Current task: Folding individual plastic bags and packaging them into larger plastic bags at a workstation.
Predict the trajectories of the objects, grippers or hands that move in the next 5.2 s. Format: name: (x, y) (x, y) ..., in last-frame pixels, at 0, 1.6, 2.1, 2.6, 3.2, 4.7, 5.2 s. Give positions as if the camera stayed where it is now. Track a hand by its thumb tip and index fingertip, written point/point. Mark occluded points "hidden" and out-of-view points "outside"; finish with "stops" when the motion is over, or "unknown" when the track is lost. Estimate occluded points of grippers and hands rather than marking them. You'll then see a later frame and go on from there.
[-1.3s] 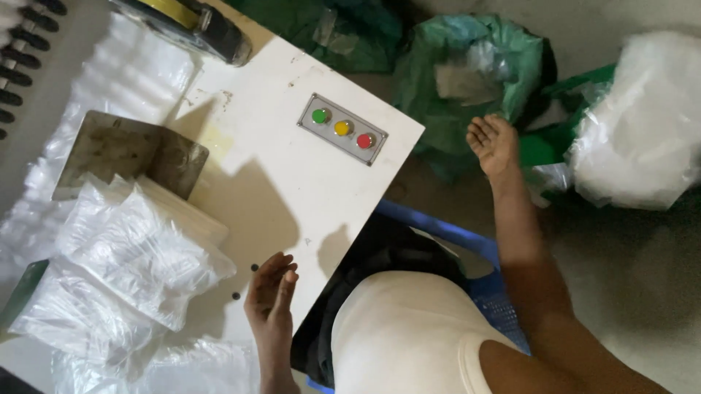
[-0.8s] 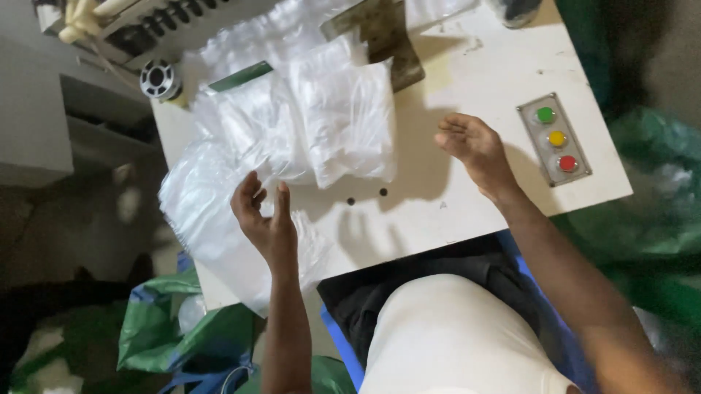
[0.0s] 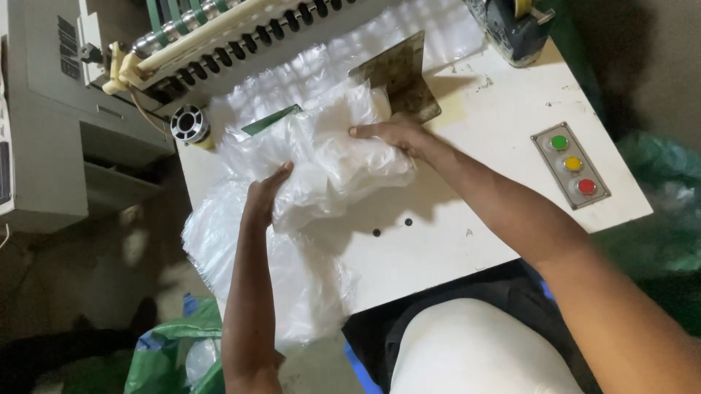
bundle of packaged plastic bags: (325, 153) (412, 216) (418, 219) (413, 233) (592, 236) outside outside
open green woven sack: (659, 202) (659, 202) (659, 202) (659, 202) (659, 202) (645, 215) (672, 203)
left hand: (296, 159)/(281, 175) (380, 245)/(359, 250) (427, 210)/(400, 202) (414, 228)/(405, 219) (506, 197)/(493, 189) (491, 139)/(484, 155) (499, 130)/(492, 147)
right hand: (350, 136)/(377, 137) (699, 194)/outside (436, 213)/(441, 189) (432, 234)/(427, 212) (648, 246)/(639, 244) (549, 224)/(543, 227) (588, 247)/(576, 249)

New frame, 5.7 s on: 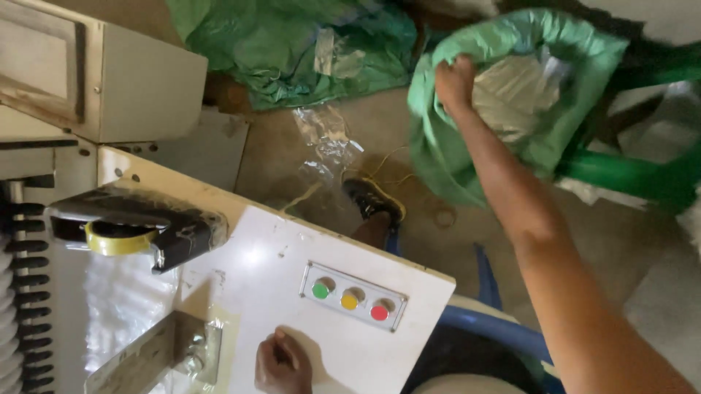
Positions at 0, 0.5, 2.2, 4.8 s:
open green woven sack: (509, 104) (516, 113) (521, 155) (521, 155)
right hand: (446, 67)/(457, 72) (545, 182)/(558, 173) outside (299, 334)/(304, 309)

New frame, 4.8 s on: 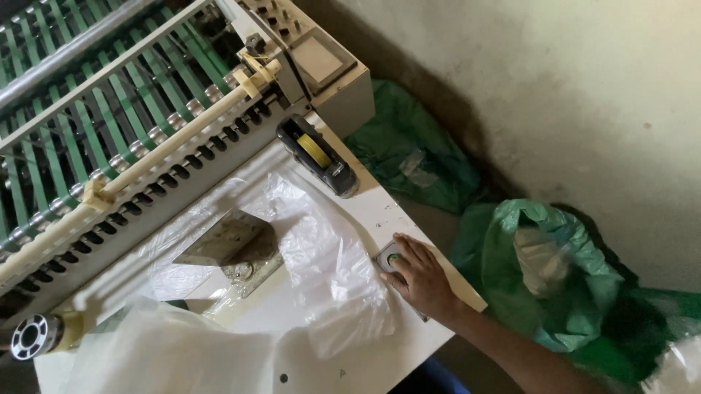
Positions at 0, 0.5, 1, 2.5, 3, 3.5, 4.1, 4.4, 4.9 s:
stack of clear plastic bags: hidden (290, 338) (291, 392) outside (312, 392) outside outside outside (228, 392)
clear plastic packaging bag: hidden hidden hidden hidden outside outside outside (250, 393) outside
right hand: (381, 274)/(392, 261) (322, 344)/(310, 336) outside outside (333, 383)/(334, 365) outside/(287, 390) outside (291, 377)/(294, 356) (245, 358)/(265, 335)

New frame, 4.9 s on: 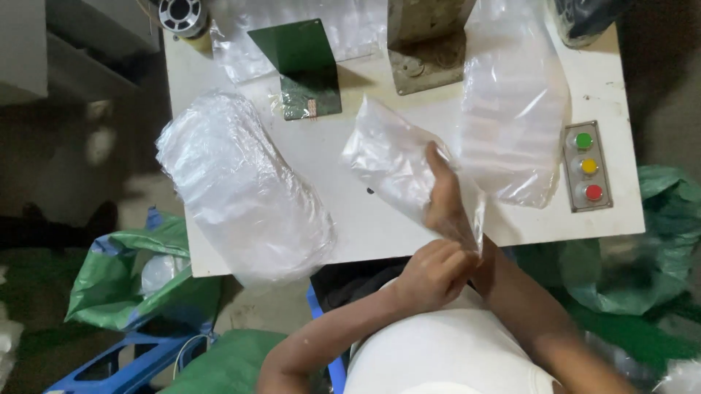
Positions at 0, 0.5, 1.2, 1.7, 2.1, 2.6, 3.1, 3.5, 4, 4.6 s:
stack of clear plastic bags: (400, 159) (393, 176) (389, 168) (382, 169) (382, 169) (382, 169) (382, 169) (382, 169) hidden hidden
stack of clear plastic bags: (513, 115) (513, 115) (513, 115) (503, 129) (499, 211) (454, 292) (435, 283) (420, 188) (387, 170) (398, 180)
clear plastic packaging bag: (414, 170) (408, 175) (399, 166) (385, 169) (385, 169) (385, 169) (385, 169) (385, 169) hidden hidden
left hand: (472, 261)/(471, 258) (399, 190)/(369, 150) (368, 178)/(352, 154) (380, 199)/(364, 178) (461, 222)/(449, 191) (411, 279)/(415, 291) (389, 232)/(434, 250) (375, 200)/(375, 171) (380, 185)/(370, 151) (379, 182)/(340, 161)
right hand: (428, 139)/(427, 135) (432, 133)/(416, 133) (414, 158)/(417, 122) (533, 65)/(532, 74) (480, 241)/(481, 211) (452, 287)/(403, 277) (440, 262)/(426, 249) (420, 184)/(410, 159) (329, 217)/(317, 190) (403, 167)/(408, 157)

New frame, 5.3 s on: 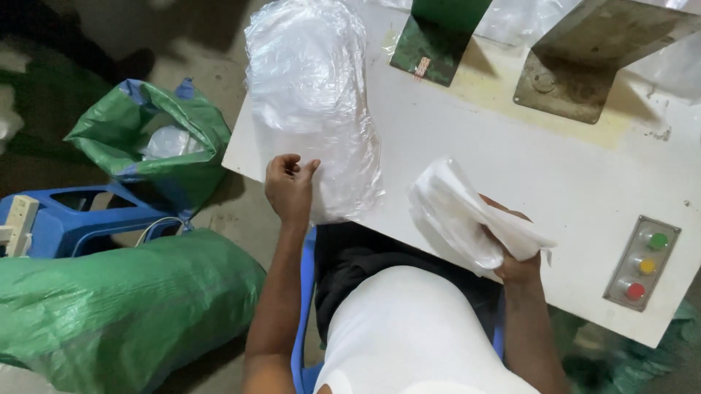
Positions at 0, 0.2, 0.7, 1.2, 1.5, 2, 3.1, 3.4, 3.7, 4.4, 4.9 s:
stack of clear plastic bags: (473, 219) (466, 226) (660, 259) (528, 237) (534, 236) (524, 228) (517, 214) (495, 199) (503, 166) (493, 179) (474, 224)
clear plastic packaging bag: hidden hidden (498, 211) (493, 198) (496, 202) (484, 199) (492, 193) (485, 190) (522, 197) (520, 191) (481, 210)
left hand: (315, 160)/(302, 163) (332, 152)/(328, 159) (445, 159)/(483, 183) (433, 202)/(432, 190) (438, 222)/(434, 200) (414, 188)/(408, 196) (477, 221)/(480, 225) (524, 242)/(528, 243) (569, 331)/(571, 328) (470, 198)/(489, 163) (465, 200)/(472, 179)
right hand: (466, 230)/(478, 215) (487, 220)/(505, 213) (645, 274)/(679, 273) (533, 268)/(533, 230) (530, 259)/(540, 227) (528, 243)/(548, 226) (525, 232)/(529, 218) (514, 213)/(517, 205) (544, 190)/(553, 176) (434, 191)/(467, 147) (482, 215)/(485, 198)

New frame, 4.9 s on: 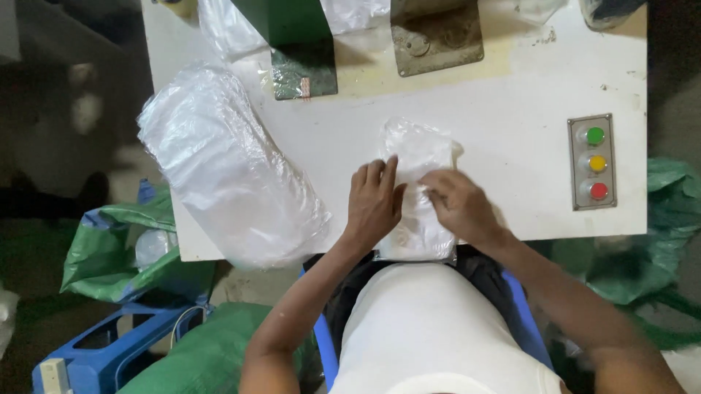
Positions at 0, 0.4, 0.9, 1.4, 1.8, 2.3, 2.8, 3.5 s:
stack of clear plastic bags: (419, 208) (417, 231) (400, 223) (384, 157) (389, 166) (424, 182) (292, 103) (294, 95)
clear plastic packaging bag: (419, 192) (417, 227) (400, 223) (384, 157) (389, 166) (424, 182) (292, 103) (294, 95)
piece of clear tape: hidden hidden hidden outside (453, 148) hidden hidden hidden
left hand: (402, 189)/(398, 168) (419, 194)/(404, 180) (393, 200)/(384, 200) (386, 180)/(383, 171) (430, 183)/(432, 179) (415, 219)/(399, 190) (316, 97)/(290, 66) (331, 93)/(301, 60)
right hand: (422, 196)/(416, 180) (426, 194)/(431, 173) (517, 116)/(510, 112) outside (456, 152)/(463, 167) (440, 183)/(430, 175) (344, 123)/(358, 89) (383, 136)/(380, 129)

